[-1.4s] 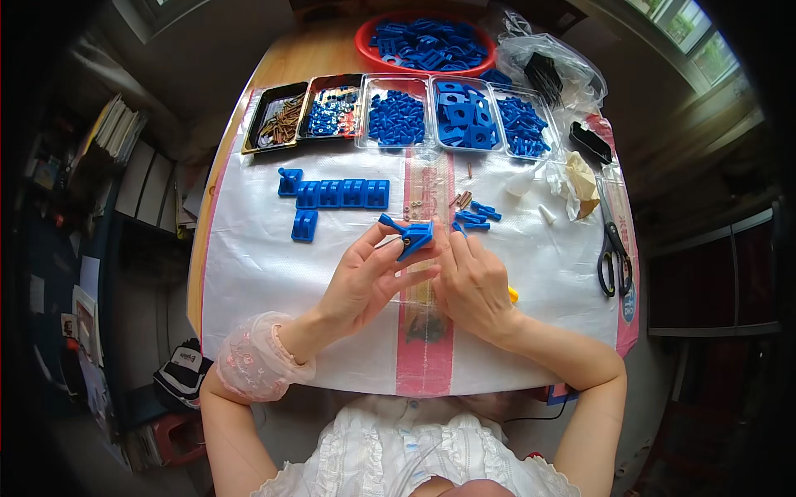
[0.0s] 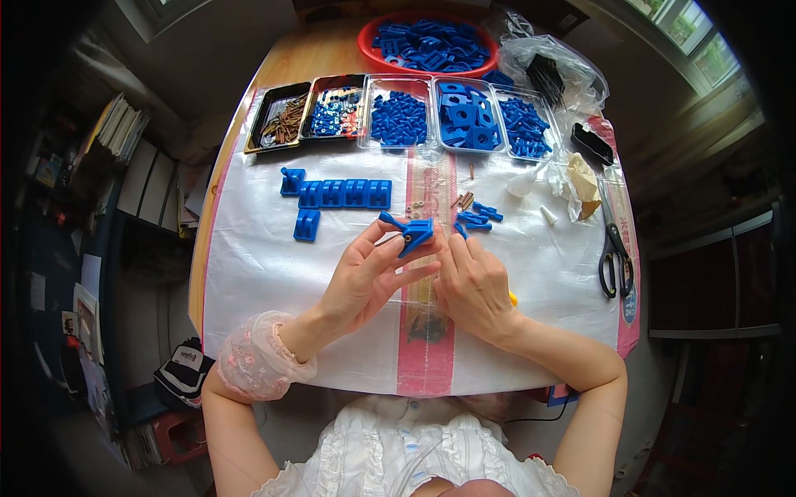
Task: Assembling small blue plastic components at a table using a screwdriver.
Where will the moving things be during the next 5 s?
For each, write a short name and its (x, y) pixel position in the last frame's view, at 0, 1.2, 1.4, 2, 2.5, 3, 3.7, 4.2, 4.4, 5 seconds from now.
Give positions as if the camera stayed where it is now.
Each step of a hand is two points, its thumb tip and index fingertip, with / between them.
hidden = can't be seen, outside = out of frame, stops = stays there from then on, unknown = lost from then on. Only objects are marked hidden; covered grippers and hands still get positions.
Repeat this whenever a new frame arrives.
blue plastic bracket with pivoting lever: (414, 235) (408, 226) (415, 229) (407, 226) (407, 223) (407, 223) (407, 222) (403, 219) stops
yellow-handled screwdriver: (511, 298) (479, 270) (477, 275) (472, 265) (469, 265) (464, 267) (462, 269) (459, 263) stops
left hand: (398, 236)/(415, 222) (397, 228)/(400, 223) (404, 232)/(403, 226) (401, 232)/(395, 223) (402, 233)/(394, 223) (405, 235)/(396, 222) (405, 235)/(397, 221) (402, 232)/(393, 217) stops
right hand: (445, 269)/(438, 221) (484, 290)/(498, 277) (486, 289)/(497, 278) (476, 279)/(482, 258) (476, 279)/(481, 262) (472, 282)/(477, 261) (469, 284)/(482, 279) (467, 288)/(484, 267) (472, 288)/(485, 273) (462, 292)/(473, 261)

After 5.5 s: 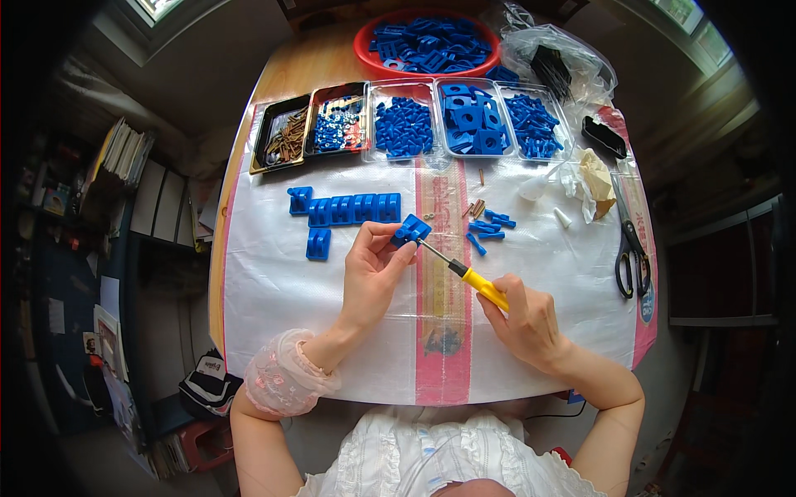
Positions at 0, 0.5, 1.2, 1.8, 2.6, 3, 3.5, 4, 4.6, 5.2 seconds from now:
right hand: (483, 299)/(497, 287) (472, 306)/(486, 274) (477, 300)/(487, 276) (483, 299)/(498, 287) (482, 300)/(493, 285) (480, 299)/(488, 263) (481, 300)/(498, 290) (479, 300)/(495, 286) (488, 288)/(496, 257) (495, 280)/(493, 259)

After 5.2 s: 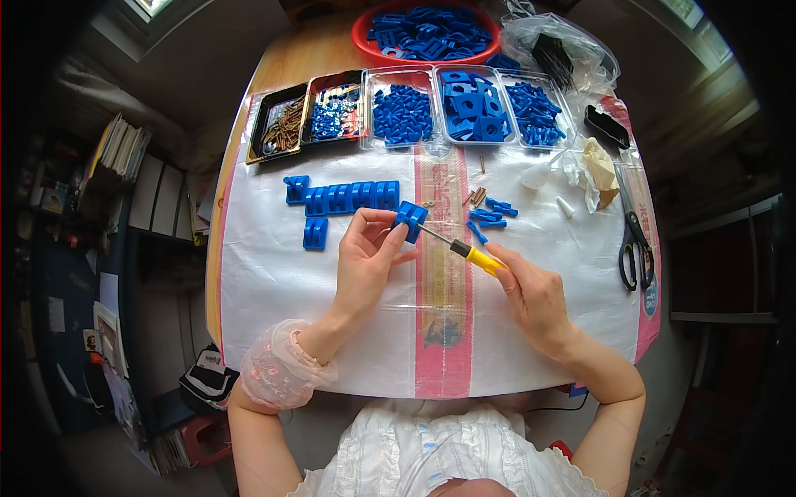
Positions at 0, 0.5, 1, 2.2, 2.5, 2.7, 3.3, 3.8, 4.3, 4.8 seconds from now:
blue plastic bracket with pivoting lever: (410, 220) (409, 220) (408, 219) (408, 222) (414, 227) (413, 228) (415, 229) (414, 234) (416, 251) (417, 252)
yellow-handled screwdriver: (473, 255) (473, 251) (472, 251) (475, 244) (481, 244) (480, 245) (482, 248) (479, 254) (483, 270) (484, 271)
left hand: (403, 227)/(397, 216) (401, 225)/(395, 220) (401, 227)/(395, 218) (405, 230)/(402, 207) (409, 235)/(411, 210) (408, 234)/(411, 211) (410, 236)/(413, 215) (408, 237)/(414, 218) (411, 256)/(419, 240) (415, 258)/(421, 243)
right hand: (496, 270)/(494, 248) (493, 274)/(511, 256) (493, 270)/(500, 259) (509, 255)/(507, 239) (514, 252)/(510, 242) (505, 260)/(510, 248) (507, 259)/(501, 245) (496, 276)/(500, 252) (500, 286)/(503, 270) (501, 282)/(504, 276)

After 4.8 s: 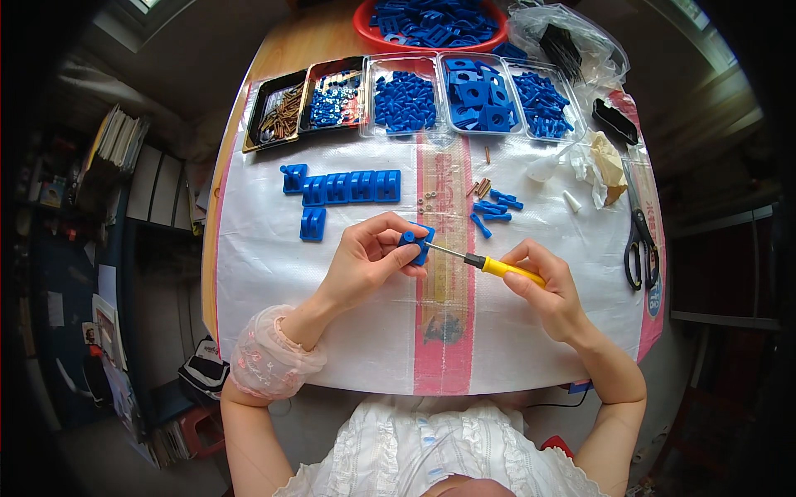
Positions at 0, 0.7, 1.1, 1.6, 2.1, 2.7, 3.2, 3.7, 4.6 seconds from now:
blue plastic bracket with pivoting lever: (418, 244) (423, 257) (422, 255) (442, 268) (452, 289) (439, 249) (434, 243) (434, 243) (434, 255)
yellow-handled screwdriver: (488, 265) (487, 283) (488, 282) (506, 265) (497, 292) (505, 258) (496, 274) (495, 276) (493, 289)
left hand: (416, 250)/(423, 235) (422, 261)/(428, 250) (421, 261)/(430, 248) (444, 281)/(448, 256) (458, 303)/(458, 280) (430, 249)/(441, 235) (421, 243)/(427, 232) (423, 242)/(427, 234) (431, 257)/(431, 247)
right hand: (505, 278)/(508, 270) (488, 297)/(501, 286) (490, 289)/(500, 287) (490, 286)/(493, 255) (471, 302)/(476, 283) (493, 274)/(504, 248) (497, 283)/(500, 262) (498, 286)/(500, 265) (502, 291)/(499, 279)

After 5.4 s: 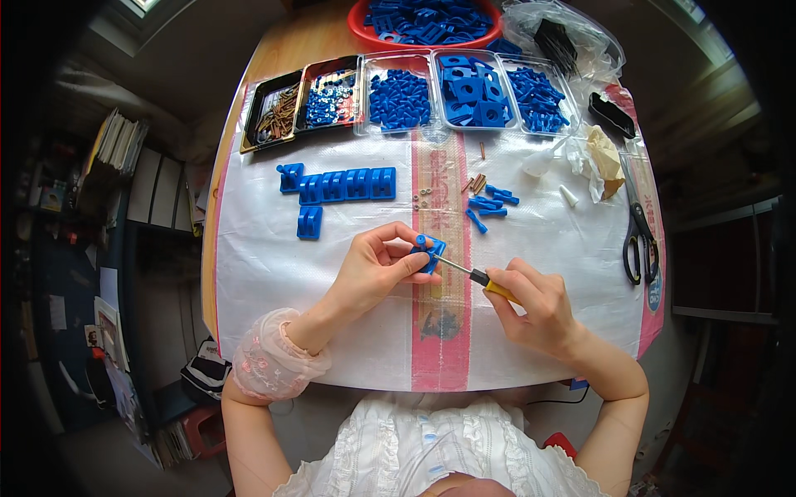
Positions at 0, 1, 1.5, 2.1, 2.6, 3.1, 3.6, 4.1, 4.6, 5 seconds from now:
blue plastic bracket with pivoting lever: (429, 252) (448, 275) (457, 281) (456, 292) (452, 291) (454, 290) (456, 290) (459, 287) stops
yellow-handled screwdriver: (490, 285) (500, 282) (502, 276) (500, 280) (497, 300) (494, 305) (491, 307) (492, 302) (490, 307) (494, 302)
left hand: (425, 257)/(426, 247) (453, 292)/(456, 265) (462, 306)/(461, 266) (462, 311)/(461, 279) (456, 311)/(455, 278) (455, 314)/(456, 278) (457, 312)/(463, 277) (461, 310)/(466, 274) stops
right hand: (492, 292)/(493, 275) (472, 298)/(475, 262) (475, 286)/(483, 279) (472, 292)/(485, 283) (471, 305)/(478, 295) stops

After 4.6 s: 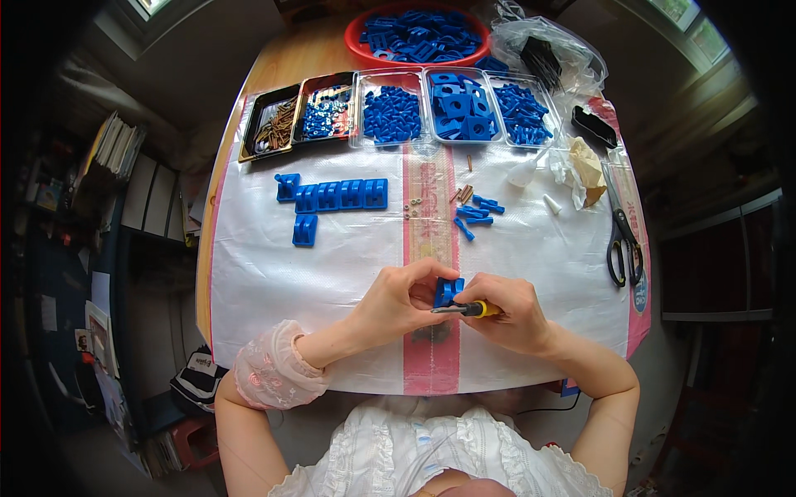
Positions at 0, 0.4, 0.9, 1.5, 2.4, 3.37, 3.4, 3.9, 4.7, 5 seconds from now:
blue plastic bracket with pivoting lever: (448, 292) (451, 292) (425, 251) (415, 241) (416, 255) (416, 253) (416, 253) (422, 250) (443, 296) (442, 295)
yellow-handled screwdriver: (479, 309) (482, 304) (486, 271) (478, 270) (473, 280) (477, 275) (477, 274) (489, 255) (482, 286) (480, 286)
left hand: (449, 313)/(454, 278) (453, 310)/(459, 277) (417, 247)/(433, 236) (402, 231)/(420, 226) (412, 247)/(422, 242) (414, 250)/(423, 243) (414, 250)/(423, 242) (427, 265)/(431, 242) (447, 315)/(451, 286) (447, 313)/(450, 286)
right hand: (461, 312)/(464, 302) (460, 313)/(465, 299) (473, 286)/(482, 258) (478, 278)/(481, 260) (481, 287)/(474, 276) (475, 282)/(473, 274) (475, 280)/(474, 274) (491, 256)/(486, 250) (460, 299)/(469, 292) (459, 299)/(470, 292)

